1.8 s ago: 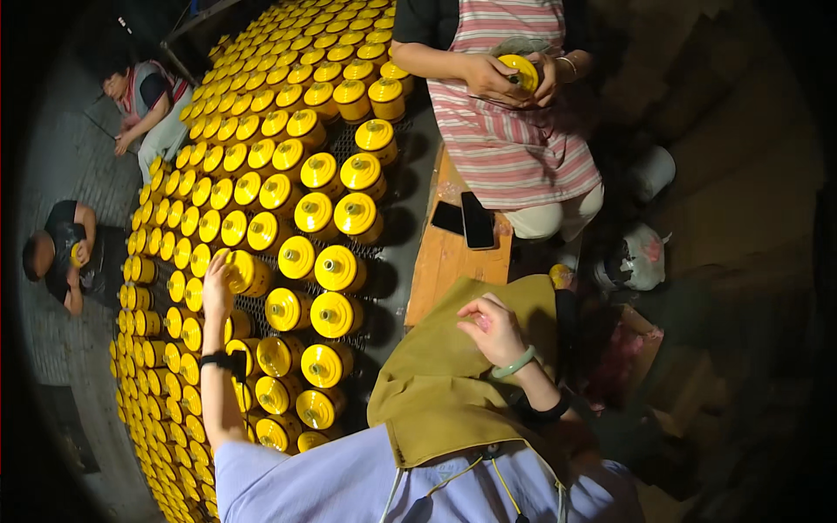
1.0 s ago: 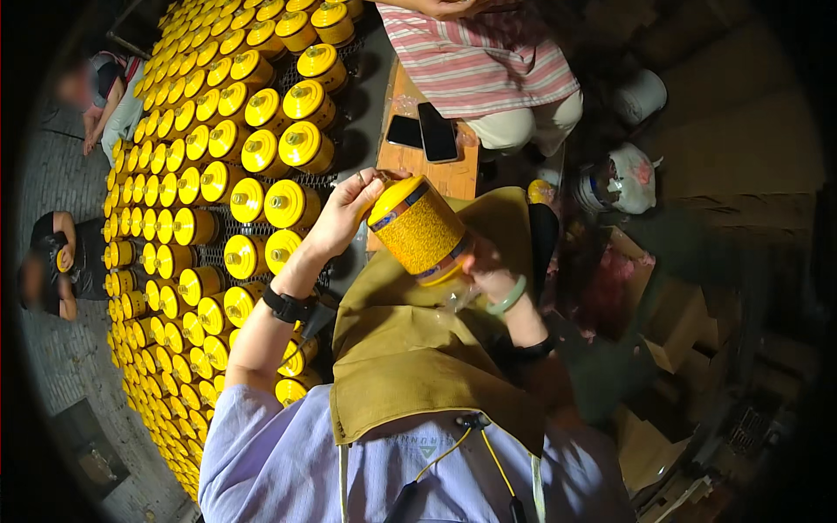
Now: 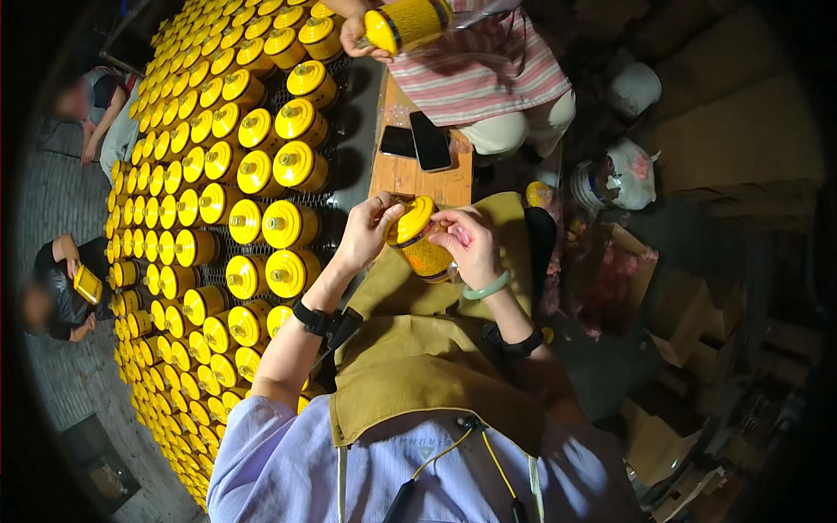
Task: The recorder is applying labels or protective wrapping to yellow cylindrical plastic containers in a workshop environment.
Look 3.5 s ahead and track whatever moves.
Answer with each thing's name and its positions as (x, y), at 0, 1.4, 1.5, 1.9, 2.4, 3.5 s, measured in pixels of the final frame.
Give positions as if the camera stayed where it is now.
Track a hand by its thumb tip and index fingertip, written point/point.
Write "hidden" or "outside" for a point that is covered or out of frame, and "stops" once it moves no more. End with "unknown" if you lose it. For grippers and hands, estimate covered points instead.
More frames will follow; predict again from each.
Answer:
yellow cylindrical container: (421, 237) (395, 157) (372, 149) (249, 180) (212, 294) hidden
bunch of clear pinkish plastic film: (459, 237) (503, 205) (518, 184) (486, 210) (470, 232) (438, 163)
left hand: (398, 207)/(403, 210) (335, 152)/(352, 154) (311, 156)/(327, 156) (204, 207)/(215, 205) (198, 296)/(195, 297) (163, 295)/(159, 294)
right hand: (433, 238)/(438, 219) (542, 167)/(511, 177) (515, 165)/(526, 163) (491, 207)/(474, 193) (467, 232)/(466, 219) (425, 167)/(427, 170)

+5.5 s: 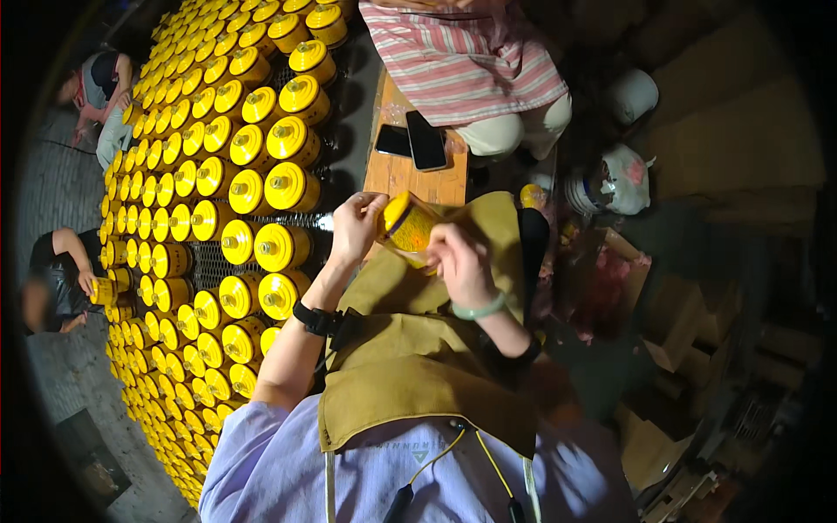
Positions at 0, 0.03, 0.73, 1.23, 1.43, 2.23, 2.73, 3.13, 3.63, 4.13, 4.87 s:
yellow cylindrical container: (412, 229) (413, 222) (283, 179) (188, 281) (192, 284) hidden hidden hidden hidden hidden hidden
yellow cylindrical container: hidden hidden hidden (217, 224) (217, 224) (205, 225) (399, 259) (399, 258) (405, 255) (404, 252) (404, 237)
bunch of clear pinkish plastic film: hidden hidden (501, 230) (484, 226) (488, 238) (457, 251) (430, 249) (433, 248) (436, 247) hidden hidden
left hand: (381, 198)/(384, 200) (376, 194)/(380, 196) (230, 194)/(235, 187) (176, 283)/(172, 284) (179, 282)/(170, 283) (153, 242)/(158, 223) (373, 228)/(373, 238) (378, 224)/(378, 233) (387, 221)/(390, 227) (387, 218)/(393, 219) (375, 205)/(379, 207)
right hand: (441, 248)/(432, 245) (442, 254)/(430, 249) (497, 210)/(510, 216) (497, 242)/(481, 231) (497, 231)/(489, 206) (460, 235)/(447, 226) (408, 261)/(410, 230) (417, 259)/(421, 244) (417, 249)/(422, 233) (417, 253)/(422, 240) (435, 227)/(436, 228)

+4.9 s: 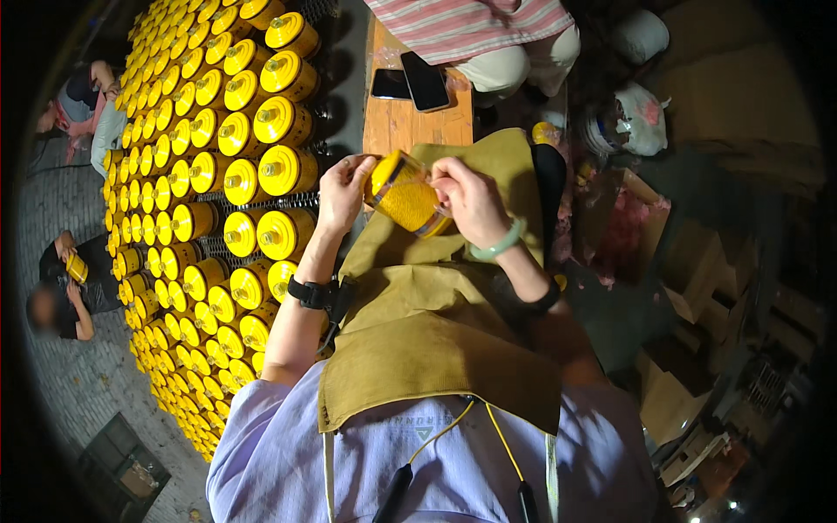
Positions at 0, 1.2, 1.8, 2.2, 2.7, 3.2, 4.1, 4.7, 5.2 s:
yellow cylindrical container: (409, 195) (421, 169) (404, 140) (204, 169) (226, 263) (229, 267) hidden hidden hidden
yellow cylindrical container: (192, 221) (192, 221) (192, 221) (192, 221) (192, 221) (196, 222) (324, 165) (421, 176) (423, 170)
bunch of clear pinkish plastic film: hidden hidden (549, 178) (533, 171) (491, 175) (638, 201) hidden hidden hidden
left hand: (373, 165)/(378, 167) (375, 147)/(373, 147) (337, 123)/(352, 121) (155, 210)/(157, 200) (209, 265)/(207, 268) (184, 227)/(175, 226) (274, 157)/(283, 148) (397, 143)/(400, 137) (397, 134)/(396, 133)
right hand: (440, 182)/(441, 183) (443, 218)/(441, 204) (602, 171)/(582, 157) (529, 177)/(533, 165) (507, 157)/(518, 170) (638, 195)/(656, 183) (404, 175)/(400, 150) (433, 181)/(430, 160) (441, 169)/(442, 161)

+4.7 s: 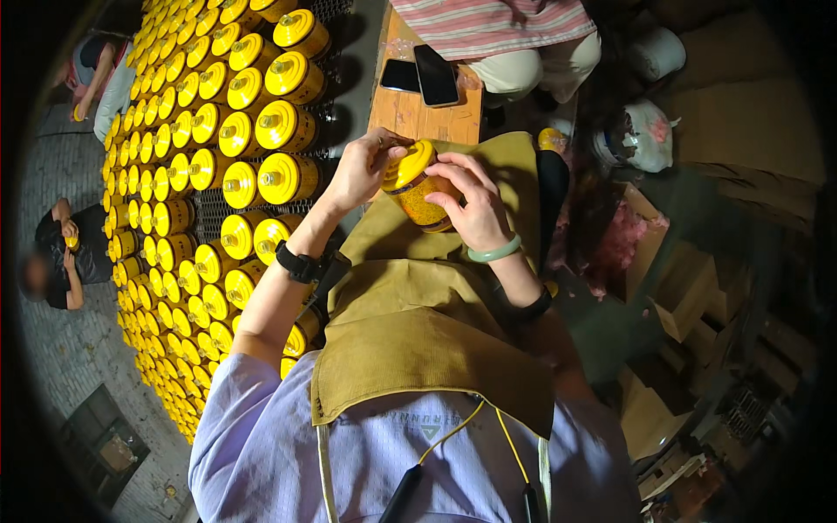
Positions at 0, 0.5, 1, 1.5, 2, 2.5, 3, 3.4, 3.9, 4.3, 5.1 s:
yellow cylindrical container: (422, 186) (425, 180) (421, 138) (408, 142) (221, 171) (397, 152) (416, 144) (423, 153) (274, 143) (175, 225) hidden
bunch of clear plastic film: hidden hidden (430, 196) (522, 193) (534, 147) (454, 173) (483, 166) (513, 121) (549, 138) (540, 173) hidden
left hand: (401, 150)/(404, 144) (402, 140)/(401, 139) (365, 120)/(376, 127) (347, 121)/(362, 120) (174, 202)/(183, 187) (336, 153)/(352, 149) (353, 148)/(368, 142) (359, 143)/(372, 132) (218, 174)/(230, 174) (160, 235)/(161, 237) (198, 198)/(196, 197)
right hand: (435, 194)/(434, 173) (445, 182)/(446, 176) (446, 218)/(432, 215) (541, 158)/(527, 164) (534, 151)/(535, 139) (432, 167)/(446, 140) (465, 155)/(475, 152) (513, 112)/(513, 113) (556, 133)/(551, 128) (534, 164)/(536, 162) (499, 63)/(470, 54)

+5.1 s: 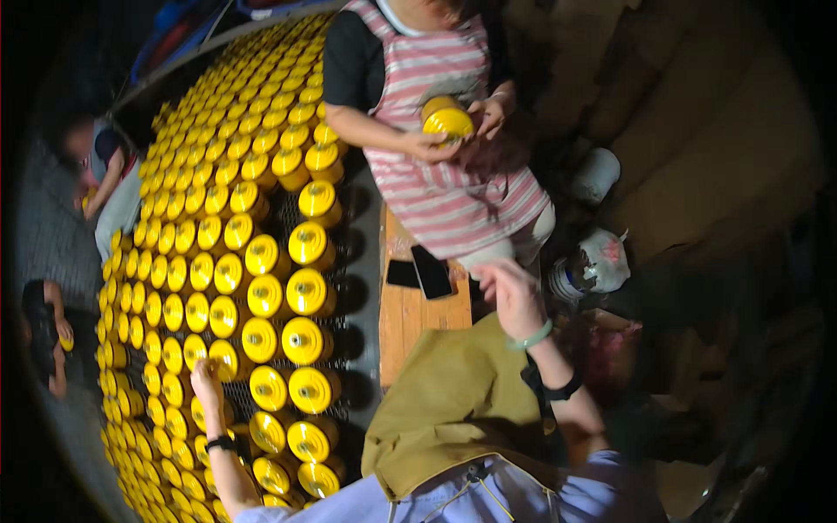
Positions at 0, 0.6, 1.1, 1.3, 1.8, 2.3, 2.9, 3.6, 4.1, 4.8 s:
yellow cylindrical container: (228, 361) (236, 363) (444, 374) (438, 361) (439, 366) (444, 363) (442, 361) (438, 324) (462, 337) (198, 372)
bunch of clear plastic film: hidden hidden hidden hidden hidden hidden hidden (448, 365) (504, 296) (550, 315)
left hand: (214, 367)/(212, 365) (203, 382)/(201, 362) (404, 345)/(415, 342) (409, 334)/(417, 334) (416, 339)/(417, 337) (423, 335)/(418, 333) (422, 332)/(417, 332) (399, 313)/(396, 316) (414, 320)/(422, 321) (177, 393)/(176, 390)
right hand: (501, 276)/(480, 272) (441, 356)/(445, 330) (499, 386)/(455, 370) (475, 370)/(478, 358) (449, 375)/(452, 351) (456, 364)/(457, 348) (456, 360)/(459, 353) (463, 378)/(454, 376) (533, 283)/(523, 268) (548, 321)/(545, 313)

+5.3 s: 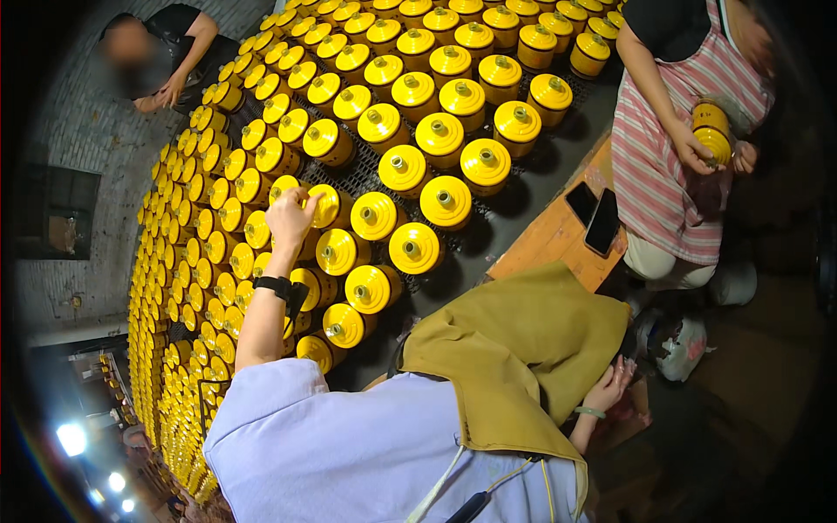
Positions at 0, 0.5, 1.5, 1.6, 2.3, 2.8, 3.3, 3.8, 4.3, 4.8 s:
yellow cylindrical container: hidden (321, 145) (466, 145) (484, 151) (594, 187) (620, 242) (570, 293) (558, 308) (563, 307) (574, 303)
bunch of clear plastic film: (620, 370) (599, 400) hidden hidden hidden hidden hidden hidden hidden hidden
left hand: (316, 193)/(305, 195) (306, 135)/(299, 128) (412, 100)/(412, 106) (432, 98)/(432, 106) (564, 133)/(562, 144) (594, 195)/(603, 195) (565, 246)/(560, 247) (566, 265)/(551, 262) (575, 266)/(555, 262) (571, 259)/(559, 251)
right hand: (612, 370)/(621, 358) (607, 398)/(609, 401) (669, 413)/(690, 411) (671, 403)/(698, 399) (682, 202)/(728, 166) (612, 275)/(639, 248) (571, 309)/(597, 288) (559, 315)/(574, 299) (576, 312)/(586, 311) (597, 328)/(595, 330)

